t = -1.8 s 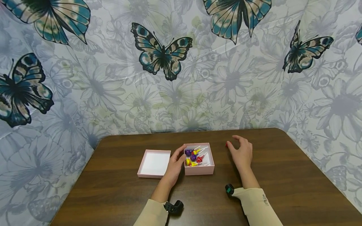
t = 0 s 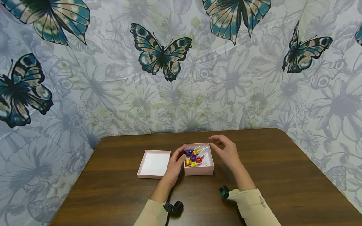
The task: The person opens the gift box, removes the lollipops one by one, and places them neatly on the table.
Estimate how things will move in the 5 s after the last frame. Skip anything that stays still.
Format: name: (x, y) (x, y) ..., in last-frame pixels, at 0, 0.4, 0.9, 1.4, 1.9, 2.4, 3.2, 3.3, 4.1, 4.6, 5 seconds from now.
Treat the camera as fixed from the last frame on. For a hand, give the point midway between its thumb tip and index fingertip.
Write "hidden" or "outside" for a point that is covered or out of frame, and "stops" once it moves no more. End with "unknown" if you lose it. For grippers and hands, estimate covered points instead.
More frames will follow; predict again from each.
right hand: (210, 142) (206, 145) (200, 150) (197, 155) (193, 162) (192, 164) stops

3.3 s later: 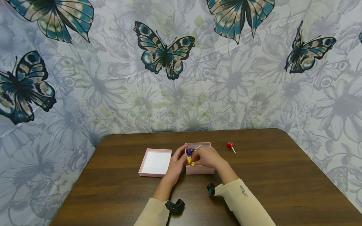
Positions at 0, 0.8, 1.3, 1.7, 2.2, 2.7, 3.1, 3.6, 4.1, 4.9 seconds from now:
yellow lollipop: (193, 163) (193, 164) (193, 164) (192, 164) (191, 163) (191, 159) (193, 154) (202, 148) (212, 141) (226, 134)
right hand: (193, 164) (193, 165) (192, 165) (193, 164) (192, 164) (192, 158) (193, 155) (204, 148) (215, 142) (229, 135)

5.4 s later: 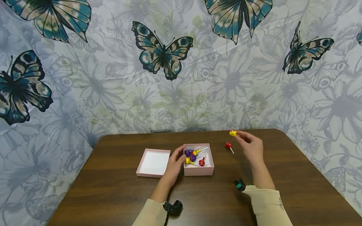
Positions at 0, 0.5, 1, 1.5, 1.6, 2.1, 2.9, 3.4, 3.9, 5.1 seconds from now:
yellow lollipop: (233, 133) (240, 136) (240, 139) (242, 143) (242, 143) (239, 144) stops
right hand: (236, 135) (244, 138) (244, 141) (245, 144) (245, 144) (243, 146) (242, 147) (243, 146) (244, 145) (242, 134)

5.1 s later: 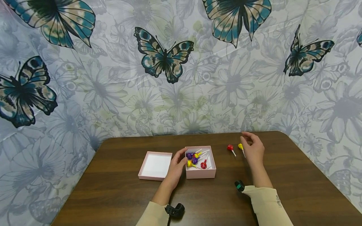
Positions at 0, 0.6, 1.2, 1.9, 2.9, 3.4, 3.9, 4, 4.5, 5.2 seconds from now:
right hand: (243, 136) (232, 133) (220, 138) (205, 148) (192, 160) (191, 160) (191, 160) (191, 160) (190, 163) (189, 166)

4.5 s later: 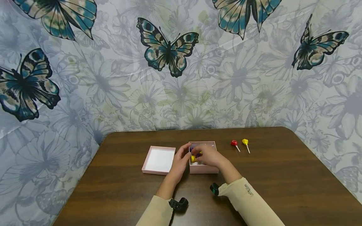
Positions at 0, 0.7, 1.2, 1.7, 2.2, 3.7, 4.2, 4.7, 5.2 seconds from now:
yellow lollipop: (193, 159) (193, 160) (193, 160) (193, 158) (194, 157) (194, 149) (195, 145) (198, 140) (206, 139)
right hand: (194, 158) (192, 161) (193, 162) (192, 160) (193, 158) (194, 150) (195, 145) (199, 141) (207, 140)

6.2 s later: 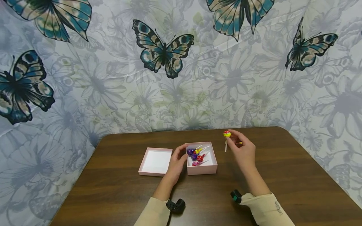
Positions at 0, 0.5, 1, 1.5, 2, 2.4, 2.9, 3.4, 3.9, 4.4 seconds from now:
yellow lollipop: (227, 134) (247, 129) (257, 130) (259, 134) (257, 137) (254, 139) stops
right hand: (228, 134) (249, 129) (260, 130) (262, 134) (260, 136) (256, 139) (255, 141) stops

